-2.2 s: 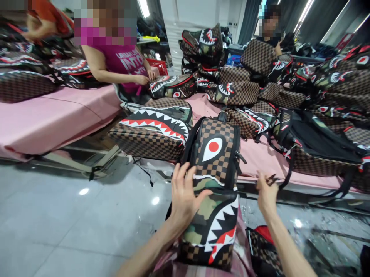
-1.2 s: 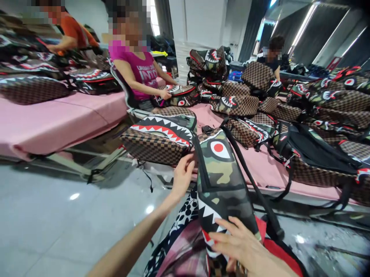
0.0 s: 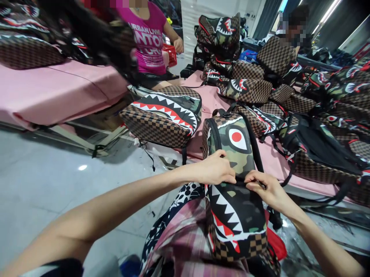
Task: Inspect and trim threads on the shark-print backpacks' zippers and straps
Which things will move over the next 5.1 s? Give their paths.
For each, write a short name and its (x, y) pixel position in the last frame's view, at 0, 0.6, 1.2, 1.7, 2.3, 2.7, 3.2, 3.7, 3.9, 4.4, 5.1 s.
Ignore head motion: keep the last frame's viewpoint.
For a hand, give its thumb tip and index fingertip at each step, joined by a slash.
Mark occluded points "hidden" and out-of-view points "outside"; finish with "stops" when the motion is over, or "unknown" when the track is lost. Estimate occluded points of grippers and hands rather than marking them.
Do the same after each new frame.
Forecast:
shark-print checkered and camo backpack: (234, 185) (233, 187) (231, 186) (231, 187) (232, 186) (232, 185) (228, 185) (226, 185) (232, 187) (226, 182) (222, 181)
small black thread snips: (259, 184) (234, 187) (233, 185) (232, 184) (233, 183) (246, 180) (239, 183) (242, 230) (243, 230) hidden hidden
left hand: (234, 176)/(231, 182) (230, 177)/(226, 180) (232, 177)/(227, 180) (231, 178)/(227, 180) (231, 178)/(227, 181) (231, 183)/(224, 182) (223, 176)/(219, 174) (233, 190)/(228, 185) (221, 201)/(221, 203) (214, 201)/(218, 206) (215, 199)/(214, 202)
right hand: (247, 183)/(247, 187) (237, 192)/(237, 186) (236, 188)/(236, 182) (235, 187)/(236, 183) (238, 185)/(237, 183) (248, 184)/(249, 180) (239, 182)/(235, 173) (243, 217)/(234, 212) (245, 217)/(235, 212) (241, 214)/(231, 211) (230, 212)/(228, 215)

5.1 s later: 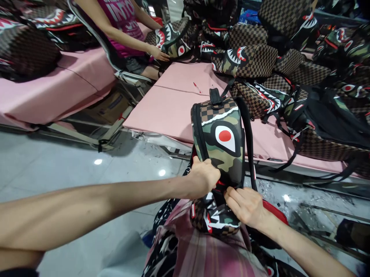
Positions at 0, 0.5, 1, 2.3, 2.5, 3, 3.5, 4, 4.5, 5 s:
shark-print checkered and camo backpack: (219, 165) (219, 167) (220, 166) (218, 164) (219, 164) (219, 166) (219, 165) (221, 166) (209, 165) (207, 165)
small black thread snips: hidden hidden hidden hidden hidden hidden hidden hidden (266, 170) (240, 172)
left hand: (212, 184)/(211, 187) (215, 178)/(213, 185) (214, 180)/(213, 185) (210, 177)/(212, 183) (207, 170)/(208, 181) (210, 186)/(208, 189) (210, 178)/(210, 185) (200, 170)/(193, 175) (199, 167)/(198, 166) (226, 165)/(223, 163)
right hand: (228, 196)/(226, 199) (233, 198)/(228, 189) (232, 183)/(233, 177) (231, 181)/(231, 184) (233, 180)/(232, 185) (235, 189)/(233, 193) (236, 185)/(234, 187) (247, 173)/(240, 171) (255, 169)/(247, 170) (235, 172)/(236, 164)

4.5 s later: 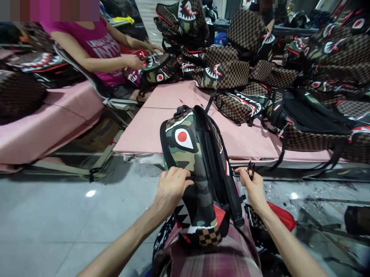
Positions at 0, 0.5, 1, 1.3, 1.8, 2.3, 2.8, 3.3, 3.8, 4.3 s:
shark-print checkered and camo backpack: (199, 175) (196, 176) (198, 175) (198, 175) (198, 174) (197, 174) (198, 179) (196, 180) (200, 119) (193, 117)
small black thread snips: (251, 171) (230, 177) (216, 173) (215, 173) (214, 173) (214, 172) (220, 171) (223, 137) (223, 129) (222, 109)
left hand: (190, 179)/(189, 178) (214, 172)/(211, 172) (210, 165)/(205, 167) (210, 165)/(205, 168) (210, 163)/(206, 167) (210, 170)/(207, 168) (209, 164)/(207, 169) (176, 131)/(179, 137) (180, 136)/(185, 129) (189, 129)/(188, 114)
right hand: (240, 171)/(235, 174) (225, 178)/(225, 169) (220, 176)/(218, 171) (218, 174)/(215, 170) (218, 174)/(215, 170) (218, 175)/(215, 170) (220, 173)/(218, 170) (217, 136)/(214, 139) unknown

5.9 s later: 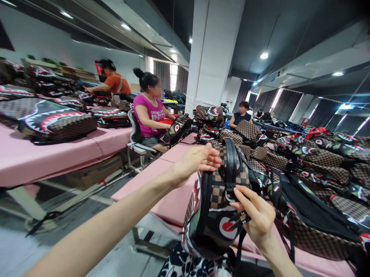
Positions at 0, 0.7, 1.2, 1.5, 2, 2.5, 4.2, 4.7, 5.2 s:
shark-print checkered and camo backpack: (220, 200) (229, 210) (233, 211) (233, 209) (224, 203) (206, 216) (244, 197) (242, 196) (233, 226)
small black thread snips: (239, 220) (274, 222) (273, 233) (272, 233) (242, 228) (204, 221) hidden hidden hidden
left hand: (214, 143)/(217, 154) (241, 142)/(225, 147) (242, 143)/(230, 153) (239, 142)/(228, 153) (218, 149)/(218, 152) (198, 163)/(205, 160) unknown
right hand: (236, 201)/(234, 190) (267, 209)/(263, 199) (265, 217)/(263, 208) (263, 216)/(261, 209) (260, 200)/(258, 196) (218, 204)/(214, 186) (266, 195)/(266, 182) (248, 198)/(244, 181) (225, 165)/(226, 168)

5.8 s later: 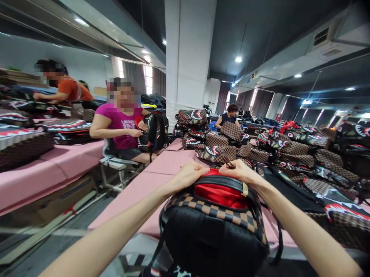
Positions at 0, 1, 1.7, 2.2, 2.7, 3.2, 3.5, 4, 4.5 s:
shark-print checkered and camo backpack: (213, 227) (226, 229) (222, 215) (224, 212) (229, 214) (247, 237) (220, 216) (204, 233) (202, 229)
small black thread snips: (230, 165) (245, 169) (258, 182) (258, 182) (268, 195) (330, 223) (265, 203) (232, 193) (230, 191)
left hand: (211, 170)/(202, 180) (248, 222)/(225, 221) (246, 169)/(234, 182) (202, 205)/(198, 212) (228, 207)/(229, 201) (248, 245)/(247, 216) (217, 187)/(220, 188) (208, 190)/(210, 186) (206, 190)/(208, 187)
right hand: (221, 172)/(227, 177) (235, 169)/(238, 176) (248, 186)/(241, 181) (246, 187)/(241, 184) (258, 200)/(250, 194) (306, 221)/(280, 202) (239, 191)/(235, 191) (224, 193)/(223, 189) (222, 192)/(220, 190)

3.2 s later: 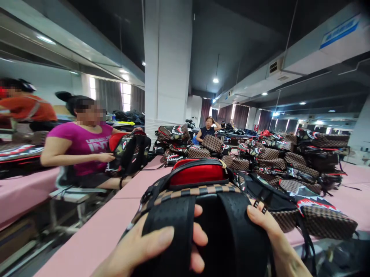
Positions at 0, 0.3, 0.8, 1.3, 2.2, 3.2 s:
shark-print checkered and camo backpack: (197, 227) (192, 226) (179, 252) (177, 248) (180, 260) (181, 239)
small black thread snips: (261, 204) (230, 203) (209, 202) (208, 201) (207, 230) (219, 213)
left hand: (182, 223)/(197, 209) (190, 197)/(193, 198) (185, 203)/(187, 200) (183, 204)/(186, 201) outside (196, 184)/(197, 182)
right hand: (244, 205)/(233, 197) (210, 197)/(208, 199) (201, 204)/(201, 201) (200, 204)/(199, 202) (201, 232)/(207, 240) (214, 212)/(213, 215)

